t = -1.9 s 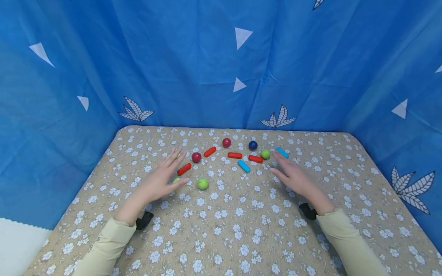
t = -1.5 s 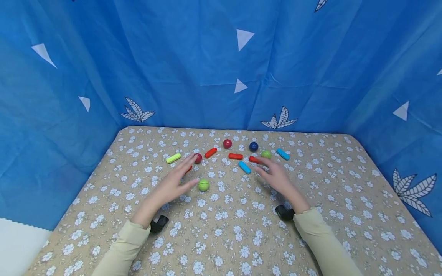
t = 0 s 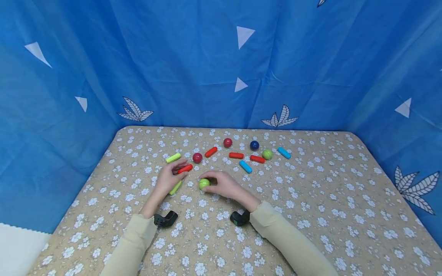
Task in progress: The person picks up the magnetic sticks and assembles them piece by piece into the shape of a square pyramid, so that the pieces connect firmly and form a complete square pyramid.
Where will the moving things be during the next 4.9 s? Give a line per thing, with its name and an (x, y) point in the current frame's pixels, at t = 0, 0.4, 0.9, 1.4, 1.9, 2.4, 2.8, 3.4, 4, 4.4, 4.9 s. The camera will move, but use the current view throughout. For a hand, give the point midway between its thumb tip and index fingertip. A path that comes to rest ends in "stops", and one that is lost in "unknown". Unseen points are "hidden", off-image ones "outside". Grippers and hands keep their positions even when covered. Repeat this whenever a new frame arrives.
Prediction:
green magnetic ball: (204, 184) (211, 184) (233, 187) (247, 185) (250, 190) (239, 196) (238, 198) (240, 197) (241, 200) stops
red magnetic stick: (185, 169) (185, 170) (184, 170) (190, 167) (217, 190) (223, 197) (223, 198) (225, 198) (226, 199) stops
left hand: (186, 167) (186, 168) (186, 169) (193, 166) (220, 191) (225, 198) (226, 199) (225, 200) (226, 201) (225, 201) (218, 193)
right hand: (200, 184) (206, 185) (229, 185) (245, 184) (245, 190) (237, 199) (235, 200) stops

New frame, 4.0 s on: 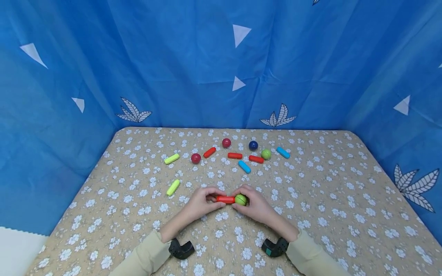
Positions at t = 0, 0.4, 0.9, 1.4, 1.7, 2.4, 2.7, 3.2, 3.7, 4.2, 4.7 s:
red magnetic ball: (195, 159) (195, 159) (195, 159) (195, 159) (195, 158) (198, 164) (204, 190) (211, 198) (211, 197) (212, 194) (224, 181)
left hand: (225, 201) (224, 202) (217, 193) (196, 151) (197, 155) (200, 166) (206, 192) (213, 201) (212, 199) (212, 195) (223, 182)
right hand: (231, 204) (232, 203) (232, 203) (232, 204) (232, 204) (232, 203) (232, 203) (232, 202) (236, 200) (239, 200) (242, 205)

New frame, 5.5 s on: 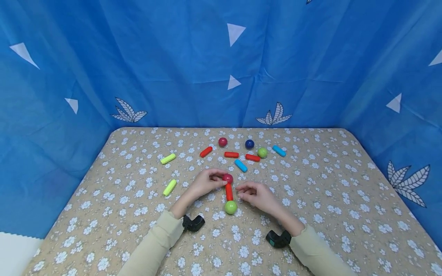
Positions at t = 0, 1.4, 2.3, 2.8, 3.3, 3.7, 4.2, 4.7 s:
red magnetic stick: (231, 155) (231, 155) (210, 171) (213, 178) (216, 178) (218, 179) stops
left hand: (226, 179) (228, 154) (207, 172) (209, 180) (213, 180) (215, 180) (217, 180) (213, 170)
right hand: (236, 194) (225, 179) (227, 178) (228, 177) (228, 176) (227, 177) (225, 180) (225, 181)

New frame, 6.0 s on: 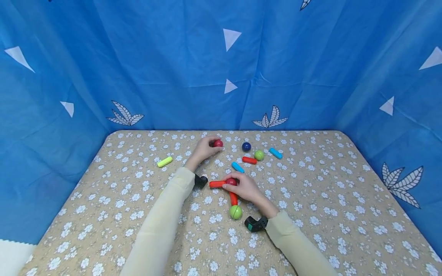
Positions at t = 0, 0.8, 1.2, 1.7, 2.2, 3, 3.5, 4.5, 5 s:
green magnetic ball: (235, 212) (236, 211) (236, 212) (236, 211) (234, 210) (234, 210) (233, 210) (233, 209) (221, 212)
red magnetic ball: (218, 144) (202, 174) (202, 182) (204, 182) (204, 182) (204, 181) (205, 182) (205, 183) (212, 176)
left hand: (221, 143) (205, 174) (204, 182) (205, 183) (205, 182) (205, 182) (205, 182) (234, 212) (222, 215)
right hand: (222, 184) (222, 184) (222, 184) (223, 183) (224, 182) (224, 181) (224, 180) (227, 178) (232, 184)

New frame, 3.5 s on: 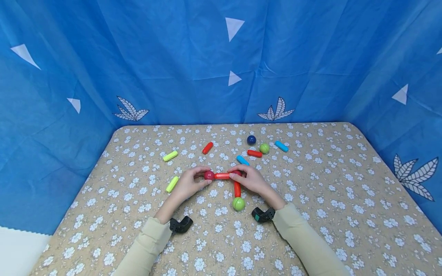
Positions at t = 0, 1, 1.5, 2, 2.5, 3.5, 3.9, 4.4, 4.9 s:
green magnetic ball: (238, 204) (238, 204) (226, 207) (208, 198) (204, 196) stops
red magnetic stick: (238, 189) (238, 190) (233, 194) (223, 195) (219, 197) stops
red magnetic ball: (236, 175) (237, 176) (240, 183) (237, 192) (233, 198) stops
red magnetic stick: (222, 176) (223, 178) (228, 177) (233, 179) (234, 184) stops
red magnetic ball: (209, 176) (210, 177) (216, 170) (230, 167) (235, 172) stops
yellow-green magnetic stick: (172, 184) (172, 184) (172, 184) (172, 184) (172, 184) (172, 184) (172, 184) (173, 181) (206, 171)
left hand: (210, 177) (239, 206) (227, 209) (210, 198) (203, 195) (201, 193) (174, 177) (176, 182) (211, 172)
right hand: (229, 174) (232, 172) (237, 179) (241, 189) (241, 193) (232, 169) stops

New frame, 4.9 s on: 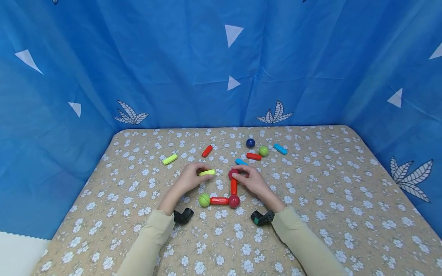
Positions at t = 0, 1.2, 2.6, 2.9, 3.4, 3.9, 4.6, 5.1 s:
yellow-green magnetic stick: (207, 173) (219, 175) stops
dark blue magnetic ball: (250, 143) (250, 143) (250, 143) (250, 143) (250, 143) (250, 143) (242, 152) (239, 152)
left hand: (211, 174) (224, 177) (208, 201) (208, 204) (215, 144) (252, 139) (243, 143) (244, 157)

